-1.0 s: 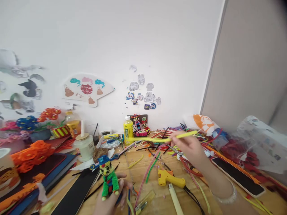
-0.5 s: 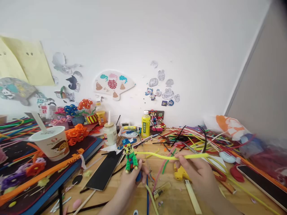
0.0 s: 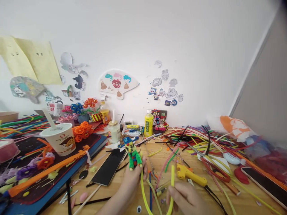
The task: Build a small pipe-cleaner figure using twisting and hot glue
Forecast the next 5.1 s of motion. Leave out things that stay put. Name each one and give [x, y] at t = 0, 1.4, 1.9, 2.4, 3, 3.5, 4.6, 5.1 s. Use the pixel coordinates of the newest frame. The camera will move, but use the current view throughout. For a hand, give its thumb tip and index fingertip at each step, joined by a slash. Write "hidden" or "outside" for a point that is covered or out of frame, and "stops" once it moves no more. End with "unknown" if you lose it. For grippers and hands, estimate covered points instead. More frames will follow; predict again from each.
green pipe-cleaner figure with blue hat: [133, 155] [134, 159] [136, 160] [139, 165] [124, 149] [119, 148] [118, 148] [121, 149]
yellow pipe cleaner: [171, 203] [157, 194] [153, 180] [154, 182] [146, 163] [146, 159] [148, 156] [150, 154]
left hand: [146, 158]/[145, 167] [149, 163]/[146, 161] [150, 167]/[148, 164] [153, 172]/[149, 169] [140, 153]/[137, 155] [134, 149]/[132, 150] [132, 149]/[132, 149] [134, 150]/[133, 152]
right hand: [164, 183]/[164, 206] [147, 180]/[149, 190] [143, 178]/[149, 190] [144, 185]/[149, 193] [151, 166]/[153, 180] [153, 162]/[157, 171] [159, 154]/[159, 164] [164, 153]/[163, 161]

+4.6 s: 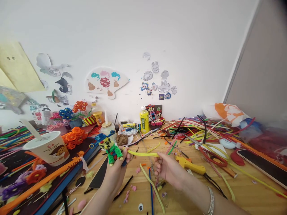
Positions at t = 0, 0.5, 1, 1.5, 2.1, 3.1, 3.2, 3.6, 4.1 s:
green pipe-cleaner figure with blue hat: [112, 150] [115, 151] [125, 152] [134, 162] [131, 160] [122, 155] [123, 154] [128, 153] [134, 153]
yellow pipe cleaner: [144, 155] [146, 152] [154, 156] [148, 165] [149, 169] [145, 163] [146, 161] [147, 162] [151, 172]
left hand: [127, 150]/[127, 150] [129, 151]/[129, 153] [139, 155]/[137, 158] [149, 169]/[142, 169] [145, 166]/[142, 162] [137, 158]/[136, 159] [137, 157]/[136, 159] [140, 156]/[139, 161] [146, 160]/[144, 169]
right hand: [156, 151]/[156, 160] [160, 149]/[160, 157] [162, 144]/[158, 147] [149, 168]/[154, 178] [148, 164]/[148, 175] [150, 163]/[154, 172] [151, 162]/[156, 172] [150, 168]/[151, 164] [151, 173]/[142, 175]

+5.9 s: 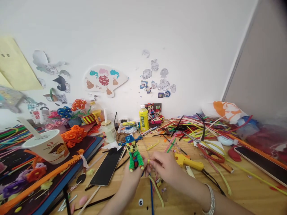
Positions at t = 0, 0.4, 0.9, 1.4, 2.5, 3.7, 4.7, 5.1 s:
green pipe-cleaner figure with blue hat: [134, 154] [137, 158] [137, 159] [136, 162] [134, 154] [139, 170] [140, 160] [139, 156]
left hand: [149, 158]/[146, 163] [150, 164]/[146, 171] [147, 164]/[147, 168] [148, 164]/[145, 169] [148, 157]/[147, 164] [147, 168]/[148, 166] [149, 166]/[149, 171] [149, 164]/[149, 170]
right hand: [151, 162]/[152, 170] [152, 162]/[151, 166] [151, 161]/[149, 165] [150, 162]/[151, 166] [151, 162]/[151, 166] [149, 158]/[148, 168] [152, 161]/[153, 168] [151, 160]/[151, 168]

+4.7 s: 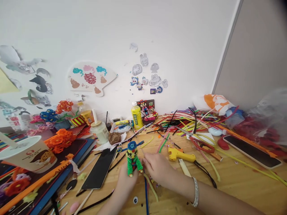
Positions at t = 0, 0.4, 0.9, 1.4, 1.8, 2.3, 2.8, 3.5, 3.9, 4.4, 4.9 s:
green pipe-cleaner figure with blue hat: [133, 159] [131, 156] [132, 155] [142, 168] [138, 164] [139, 166] [132, 162] [131, 156] [131, 156] [130, 155] [127, 157]
yellow pipe cleaner: hidden hidden hidden hidden hidden hidden hidden hidden hidden [199, 148] [192, 155]
left hand: [142, 164]/[142, 169] [142, 163]/[142, 168] [141, 165]/[140, 169] [138, 174]/[142, 174] [136, 172]/[139, 174] [136, 173]/[139, 174] [144, 167]/[141, 176] [142, 163]/[140, 170] [143, 161]/[140, 170] [142, 160]/[140, 165] [142, 159]/[140, 162]

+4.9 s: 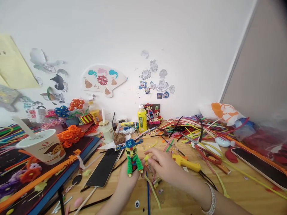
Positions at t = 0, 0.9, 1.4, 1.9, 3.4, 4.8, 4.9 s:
green pipe-cleaner figure with blue hat: [133, 158] [136, 168] [143, 173] hidden [134, 153] stops
yellow pipe cleaner: [199, 163] [186, 172] [182, 184] [177, 198] hidden hidden hidden
left hand: [147, 161]/[145, 165] [144, 168]/[147, 166] [144, 170]/[148, 164] unknown
right hand: [149, 159]/[143, 155] [143, 160]/[146, 162] [144, 164]/[147, 163] [146, 162]/[149, 164] [147, 162]/[150, 165] [146, 164]/[146, 161] [145, 164]/[147, 162]

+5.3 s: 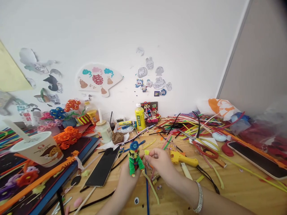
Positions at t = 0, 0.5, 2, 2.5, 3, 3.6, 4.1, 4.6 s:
green pipe-cleaner figure with blue hat: [135, 159] [127, 154] [129, 153] [140, 164] [131, 152] [128, 159] [138, 165] [131, 159]
yellow pipe cleaner: [199, 179] hidden [193, 174] [193, 171] [183, 165] [187, 172] [190, 177] [184, 168]
left hand: [145, 165]/[143, 162] [142, 159]/[141, 166] [142, 161]/[140, 166] [140, 168]/[144, 166] [144, 160]/[143, 169] [143, 162]/[141, 167] [141, 170]/[142, 173] [143, 162]/[141, 167]
right hand: [144, 156]/[148, 160] [143, 158]/[145, 157] [145, 161]/[145, 161] [145, 158]/[147, 159] [145, 157]/[142, 159] [144, 157]/[142, 160] [142, 156]/[142, 159] [144, 158]/[153, 164]

